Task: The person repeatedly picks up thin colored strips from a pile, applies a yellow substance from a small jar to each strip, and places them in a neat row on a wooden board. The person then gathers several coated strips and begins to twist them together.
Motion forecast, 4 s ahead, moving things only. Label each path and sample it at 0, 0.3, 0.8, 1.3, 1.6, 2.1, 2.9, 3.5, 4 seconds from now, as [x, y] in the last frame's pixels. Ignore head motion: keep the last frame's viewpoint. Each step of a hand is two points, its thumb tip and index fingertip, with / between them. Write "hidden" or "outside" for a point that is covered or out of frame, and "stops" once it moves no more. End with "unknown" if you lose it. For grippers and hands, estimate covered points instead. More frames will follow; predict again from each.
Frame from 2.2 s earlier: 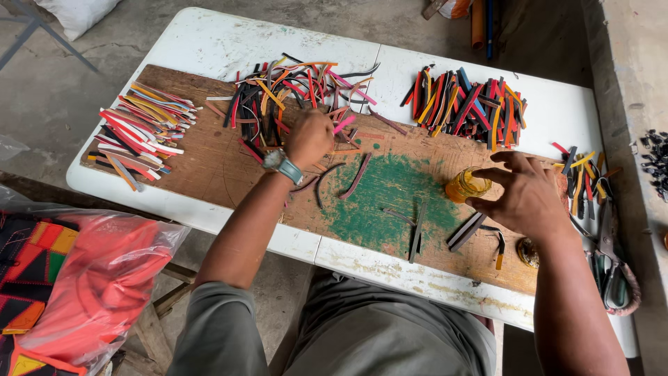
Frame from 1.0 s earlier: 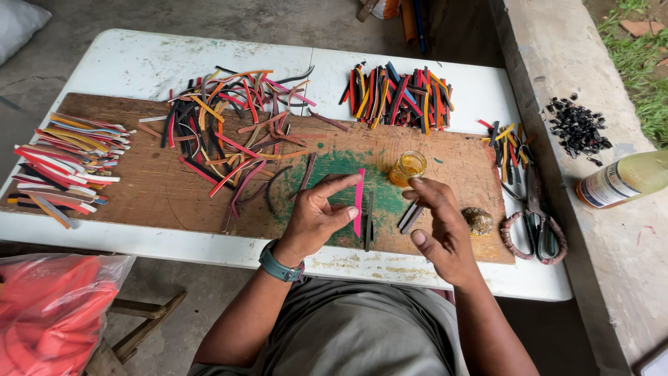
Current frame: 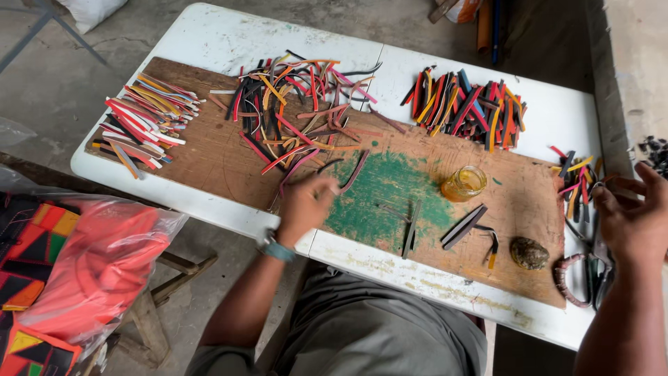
long dark pink strip: [294, 168] [309, 161] [340, 158] [409, 176] [403, 191] [426, 218] [428, 244] [423, 239] [406, 218]
left hand: [332, 191]/[335, 185] [305, 166]/[299, 163] [337, 175]/[341, 152] [404, 191]/[404, 178] [400, 198]/[401, 181] [417, 213]/[424, 199] [425, 228]/[439, 203] [422, 223]/[436, 201] [398, 205]/[404, 196]
right hand: [597, 193]/[640, 174] [572, 217]/[605, 199] [511, 225]/[532, 199] [408, 229]/[434, 194] [398, 232]/[428, 192] [475, 260]/[459, 211] [465, 252]/[468, 202] [444, 263]/[449, 218] [487, 212]/[495, 189]

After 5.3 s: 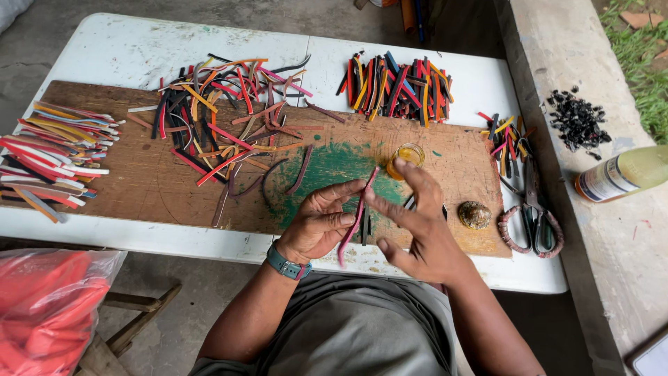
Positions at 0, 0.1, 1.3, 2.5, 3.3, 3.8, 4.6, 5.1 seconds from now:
long dark pink strip: [358, 216] [360, 213] [340, 195] [362, 198] [363, 203] [360, 193] [358, 184] [353, 182]
left hand: [349, 219]/[360, 182] [351, 220]/[362, 184] [333, 216]/[333, 189] [350, 226]/[360, 180] [350, 225]/[362, 180] [346, 220]/[353, 184] [352, 216]/[355, 183] [349, 212]/[347, 172]
right hand: [381, 244]/[372, 199] [383, 236]/[378, 188] [410, 181]/[414, 160] [382, 245]/[373, 197] [375, 252]/[366, 211] [369, 252]/[364, 210] [371, 241]/[377, 187] [369, 252]/[361, 205]

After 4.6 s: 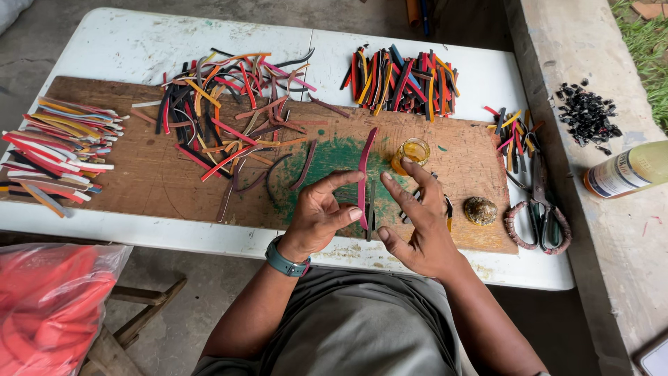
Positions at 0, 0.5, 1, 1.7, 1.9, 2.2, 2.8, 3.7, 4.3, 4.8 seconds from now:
long dark pink strip: [362, 178] [358, 176] [350, 178] [358, 170] [357, 167] [354, 164] [365, 168] [354, 178] [359, 179] [364, 148]
left hand: [356, 211]/[359, 177] [353, 207]/[352, 166] [348, 209]/[347, 163] [358, 209]/[355, 160] [357, 207]/[353, 158] [354, 203]/[349, 152] [351, 217]/[358, 162] [342, 217]/[350, 168] [344, 221]/[355, 171] [358, 175]/[365, 135]
right hand: [376, 235]/[382, 181] [374, 246]/[366, 199] [422, 172]/[419, 153] [399, 236]/[367, 179] [386, 249]/[363, 189] [372, 257]/[363, 201] [377, 275]/[366, 240] [396, 208]/[392, 173] [364, 270]/[352, 234] [628, 338]/[602, 220]

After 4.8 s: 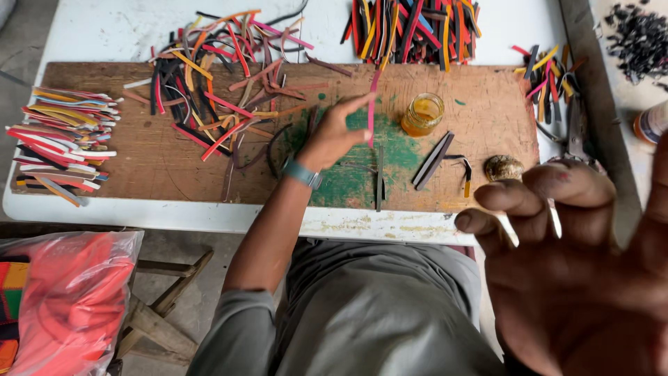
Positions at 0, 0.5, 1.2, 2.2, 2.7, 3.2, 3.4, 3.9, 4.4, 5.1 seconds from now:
red strip: [228, 104] [228, 104] [228, 104] [229, 79] [276, 101] [326, 130] [337, 139] [381, 178] [389, 184] [386, 180]
left hand: [368, 138]/[374, 93] [377, 129]/[373, 86] [239, 164]/[230, 158] [233, 89]/[229, 76] [278, 109]/[277, 91] [326, 136]/[328, 120] [339, 136]/[341, 118] [377, 175]/[388, 140] [380, 179]/[392, 145] [380, 175]/[391, 140]
right hand: [656, 335]/[643, 184] [540, 271]/[554, 189] [431, 207]/[472, 155] [437, 144]/[442, 115] [430, 140]/[435, 113] [432, 135]/[437, 108] [438, 142]/[442, 118] [422, 202]/[413, 149] [421, 201]/[411, 154] [407, 211]/[400, 174]

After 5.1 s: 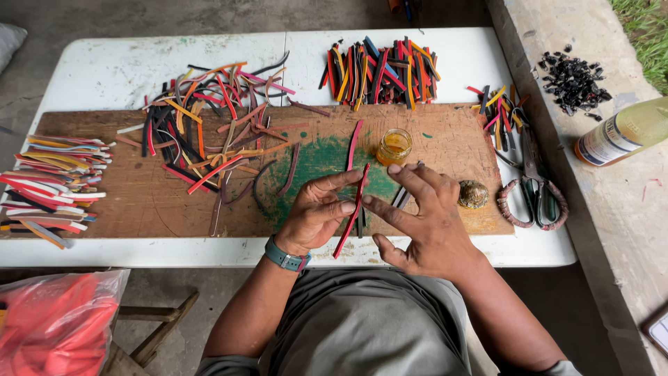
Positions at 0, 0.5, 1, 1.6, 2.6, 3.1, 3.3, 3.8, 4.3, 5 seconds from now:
red strip: [354, 212] [341, 202] [335, 198] [347, 203] [336, 173] [341, 188] [342, 190] [336, 150] stops
red strip with pale edge: [213, 172] [213, 172] [213, 172] [213, 172] [213, 172] [213, 172] [213, 172] hidden hidden [229, 166]
left hand: [351, 208]/[359, 174] [336, 202]/[337, 180] [335, 207]/[333, 174] [339, 216]/[343, 175] [340, 209]/[336, 151] [340, 223]/[345, 161] [341, 224]/[345, 161] [338, 175]/[340, 130] [332, 159]/[321, 132] [220, 171]/[220, 171]
right hand: [377, 239]/[366, 206] [406, 159]/[402, 141] [389, 174]/[391, 152] [371, 248]/[353, 202] [364, 255]/[353, 224] [370, 281]/[352, 246] [364, 281]/[353, 243] [420, 216]/[431, 174] [431, 213]/[447, 180] [405, 168]/[405, 144]

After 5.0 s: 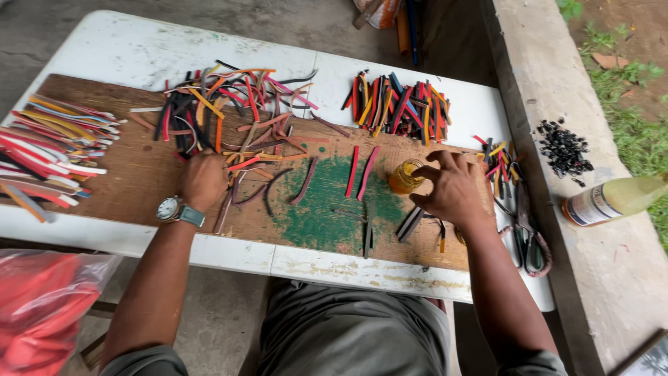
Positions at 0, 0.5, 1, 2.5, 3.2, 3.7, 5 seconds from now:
red strip with pale edge: [236, 166] [263, 158] [362, 221] [397, 237] [370, 236] [384, 238] [394, 215]
left hand: [223, 169]/[223, 170] [263, 167]/[262, 158] [344, 212]/[351, 191] [363, 225]/[373, 199] [349, 234]/[357, 211] [359, 235]/[369, 205] [365, 231]/[369, 189]
right hand: [413, 200]/[416, 177] [411, 196]/[414, 174] [427, 252]/[413, 209] [422, 223]/[424, 200] [417, 190]/[420, 180] [400, 253]/[397, 198] [380, 278]/[380, 226]

